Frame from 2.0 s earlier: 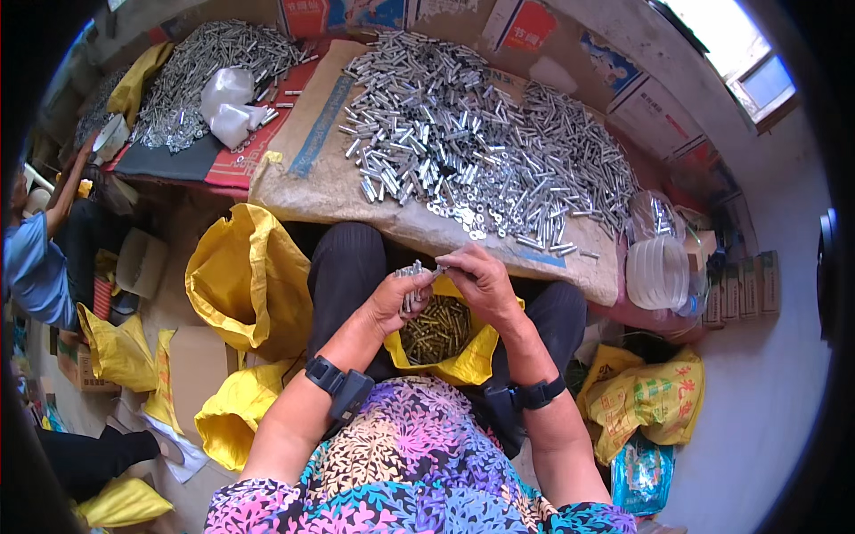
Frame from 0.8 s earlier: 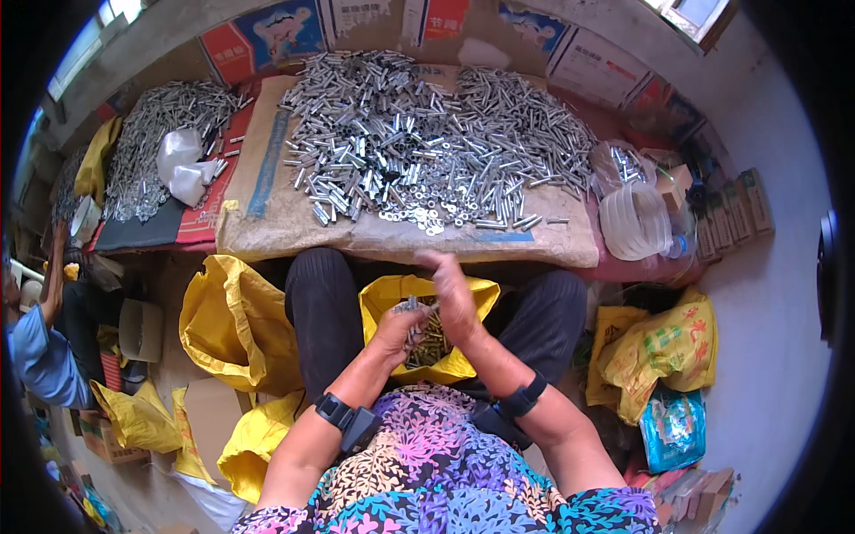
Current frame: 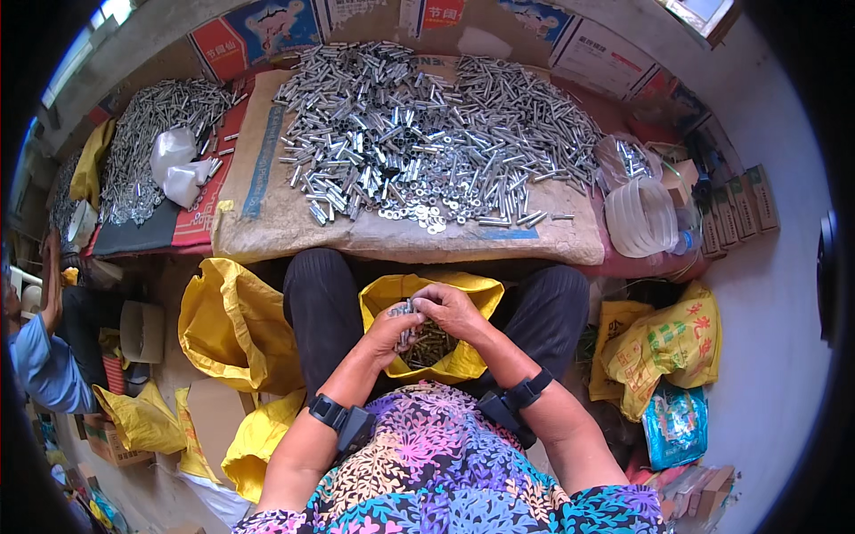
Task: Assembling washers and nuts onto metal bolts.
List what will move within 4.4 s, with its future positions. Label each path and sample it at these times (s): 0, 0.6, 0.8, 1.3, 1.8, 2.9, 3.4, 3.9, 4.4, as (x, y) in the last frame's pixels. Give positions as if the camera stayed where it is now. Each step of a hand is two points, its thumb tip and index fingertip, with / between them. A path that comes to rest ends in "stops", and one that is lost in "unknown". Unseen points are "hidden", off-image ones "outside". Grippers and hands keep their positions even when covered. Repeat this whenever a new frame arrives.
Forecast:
bunch of silver bolts: (403, 318) (390, 306) (384, 295) (379, 295) (379, 295) (374, 293) stops
silver sleeved bolt: hidden (413, 285) (405, 272) (401, 273) (400, 273) (387, 272) stops
flat silver washer: hidden hidden hidden hidden (450, 228) (386, 260) stops
left hand: (421, 312)/(419, 312) (404, 292)/(408, 291) (397, 280)/(398, 281) (392, 280)/(393, 281) (391, 281)/(393, 282) (380, 275)/(385, 281) stops
right hand: (419, 301)/(418, 298) (425, 272)/(424, 269) (444, 237)/(445, 229) (450, 228)/(453, 224) (451, 229)/(454, 227) (398, 269)/(398, 260) (382, 214)/(378, 211) (392, 226)/(395, 223) (408, 234)/(410, 233)

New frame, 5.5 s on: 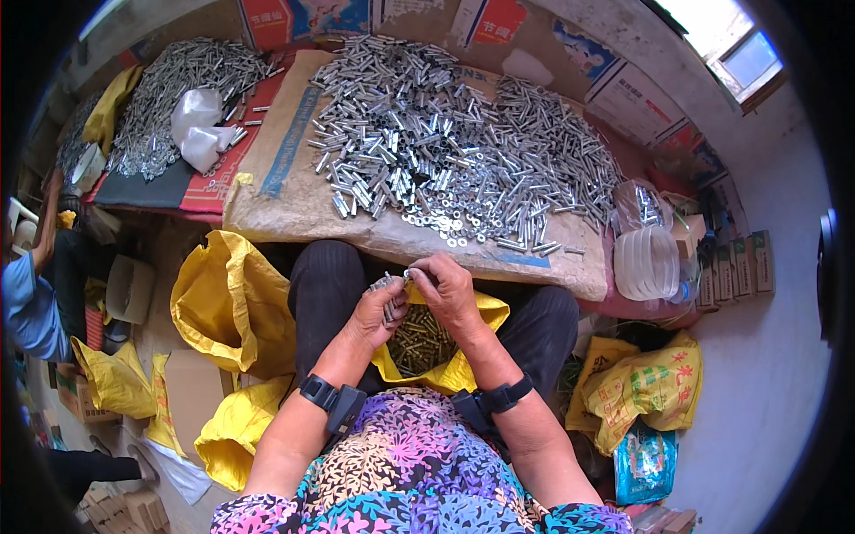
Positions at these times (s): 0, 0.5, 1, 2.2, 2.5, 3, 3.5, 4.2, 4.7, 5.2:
bunch of silver bolts: (386, 295) (386, 296) (387, 296) (391, 301) (398, 306) stops
silver sleeved bolt: (403, 282) (407, 282) (409, 281) (418, 293) (421, 298) (422, 295) (425, 301) stops
left hand: (399, 280)/(398, 288) (401, 282)/(400, 288) (402, 281)/(402, 289) (411, 291)/(410, 297) (419, 297)/(418, 300) (417, 298)/(415, 301) (418, 301)/(417, 303) stops
right hand: (416, 272)/(419, 270) (452, 254)/(454, 247) (472, 246)/(475, 239) (431, 293)/(431, 284) (428, 291)/(434, 288) (439, 293)/(438, 285) (438, 302)/(434, 292) (438, 301)/(438, 289) stops

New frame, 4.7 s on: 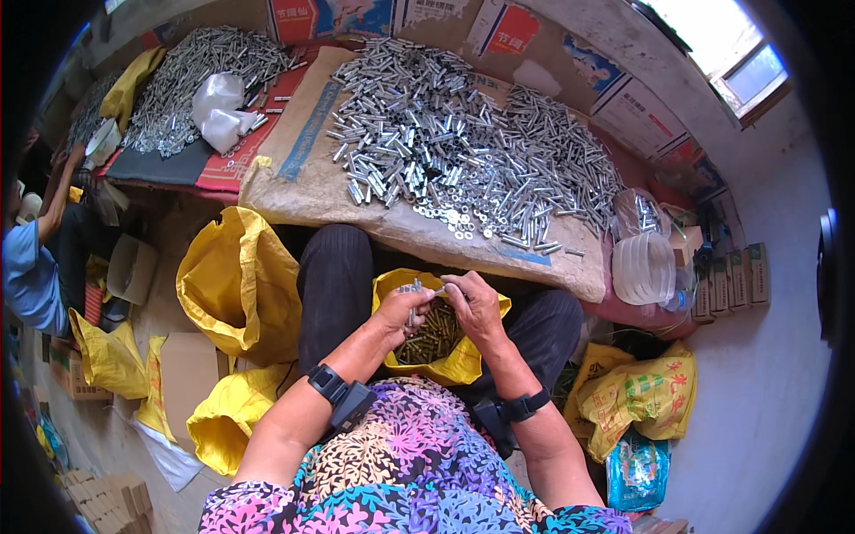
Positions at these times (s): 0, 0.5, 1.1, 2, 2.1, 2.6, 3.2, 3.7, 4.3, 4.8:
bunch of silver bolts: (410, 298) (407, 298) (406, 300) (372, 259) (370, 257) (372, 254) (374, 253) (374, 259) (386, 291) (394, 299)
silver sleeved bolt: (437, 292) (435, 290) (433, 291) (398, 264) (393, 264) (395, 265) (397, 264) (401, 261) (415, 283) (424, 295)
flat silver washer: hidden hidden hidden (403, 264) (398, 264) (399, 267) (402, 265) (405, 261) (420, 281) hidden
left hand: (430, 292)/(429, 296) (426, 291)/(427, 295) (426, 292)/(425, 296) (390, 259)/(392, 266) (385, 259)/(389, 266) (387, 258)/(390, 267) (390, 258)/(393, 265) (392, 260)/(395, 261) (409, 285)/(409, 288) (417, 295)/(414, 298)
right hand: (448, 287)/(450, 282) (448, 291)/(449, 282) (448, 292)/(447, 283) (414, 323)/(417, 306) (410, 316)/(413, 303) (402, 313)/(401, 308) (407, 306)/(404, 302) (419, 329)/(418, 323) (442, 281)/(444, 277) (438, 295)/(439, 286)

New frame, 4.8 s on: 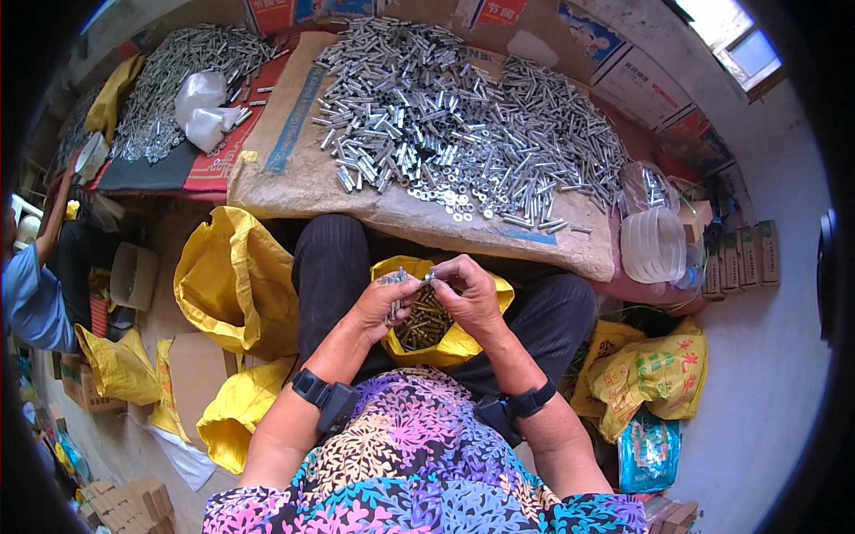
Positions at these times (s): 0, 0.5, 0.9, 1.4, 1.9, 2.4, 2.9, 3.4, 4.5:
bunch of silver bolts: (393, 288) (394, 289) (410, 293) (416, 293) (408, 296) (403, 290) (397, 278) (391, 277) (386, 274)
silver sleeved bolt: (423, 282) (426, 285) (439, 292) (448, 288) hidden hidden hidden hidden hidden
silver sleeved bolt: hidden hidden hidden hidden hidden hidden (428, 266) (419, 259) (410, 260)
small silver nut: (432, 275) (432, 281) (443, 283) (455, 286) hidden hidden hidden hidden hidden
left hand: (416, 283)/(414, 285) (416, 284)/(415, 288) (434, 290)/(429, 294) (437, 289)/(435, 294) (427, 296)/(423, 298) (423, 292)/(420, 292) (417, 271)/(416, 271) (408, 263)/(409, 266) (402, 262)/(404, 264)
right hand: (437, 282)/(438, 272) (439, 286)/(438, 275) (442, 281)/(457, 285) (481, 243)/(460, 223) (465, 249)/(454, 241) (421, 286)/(422, 285) (437, 265)/(435, 264) (471, 223)/(476, 220) (423, 254)/(425, 247)

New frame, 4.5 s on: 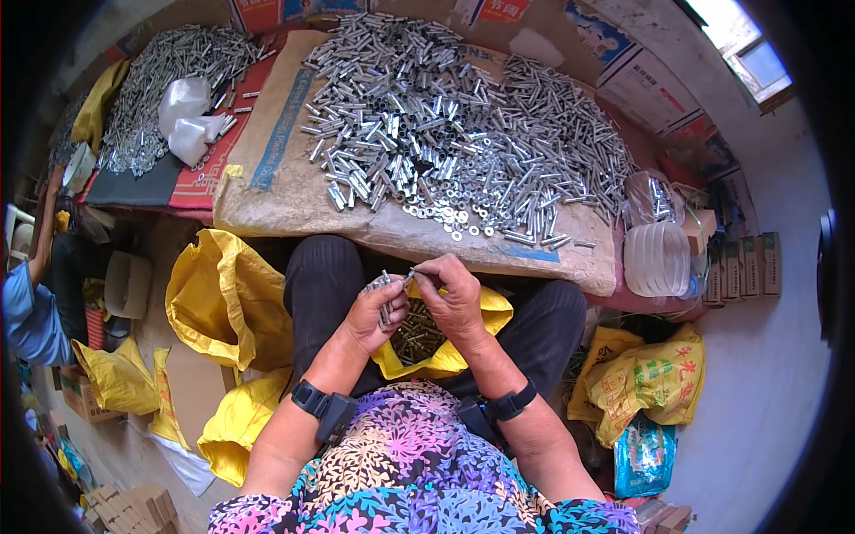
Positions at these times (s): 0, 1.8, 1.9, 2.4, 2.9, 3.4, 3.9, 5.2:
right hand: (421, 276)/(423, 270) (444, 225)/(446, 217) (439, 226)/(441, 216) (434, 220)/(435, 214) (439, 214)/(441, 211) (452, 238)/(457, 235) (430, 271)/(436, 268) (487, 239)/(494, 232)

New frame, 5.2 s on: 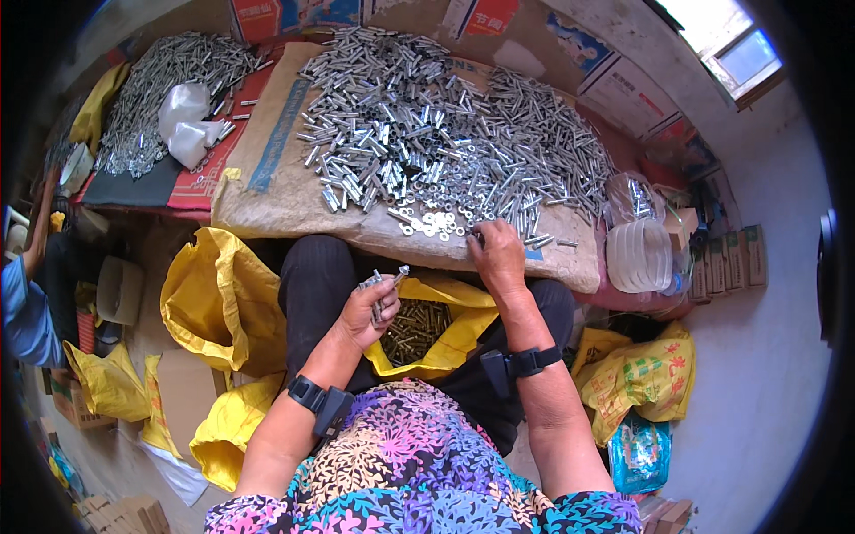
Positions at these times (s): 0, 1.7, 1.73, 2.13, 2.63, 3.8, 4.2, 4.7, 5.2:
bunch of silver bolts: (374, 294) (391, 296) (389, 297) (394, 307) (390, 310) (370, 288) stops
silver sleeved bolt: (399, 278) (413, 297) (413, 297) (427, 303) hidden hidden hidden hidden hidden
flat silver washer: hidden hidden hidden hidden hidden hidden (429, 237) (404, 255) (405, 257)
left hand: (388, 282)/(391, 282) (413, 294)/(410, 300) (413, 295)/(411, 301) (416, 306)/(416, 306) (411, 314)/(411, 309) (385, 274)/(387, 278) stops
right hand: (473, 239)/(479, 233) (424, 279)/(406, 260) (437, 274)/(417, 255) (470, 256)/(441, 244) (408, 301)/(408, 299) (419, 236)/(422, 233) (432, 239)/(436, 237) (412, 263)/(416, 256) (414, 259)/(411, 249)

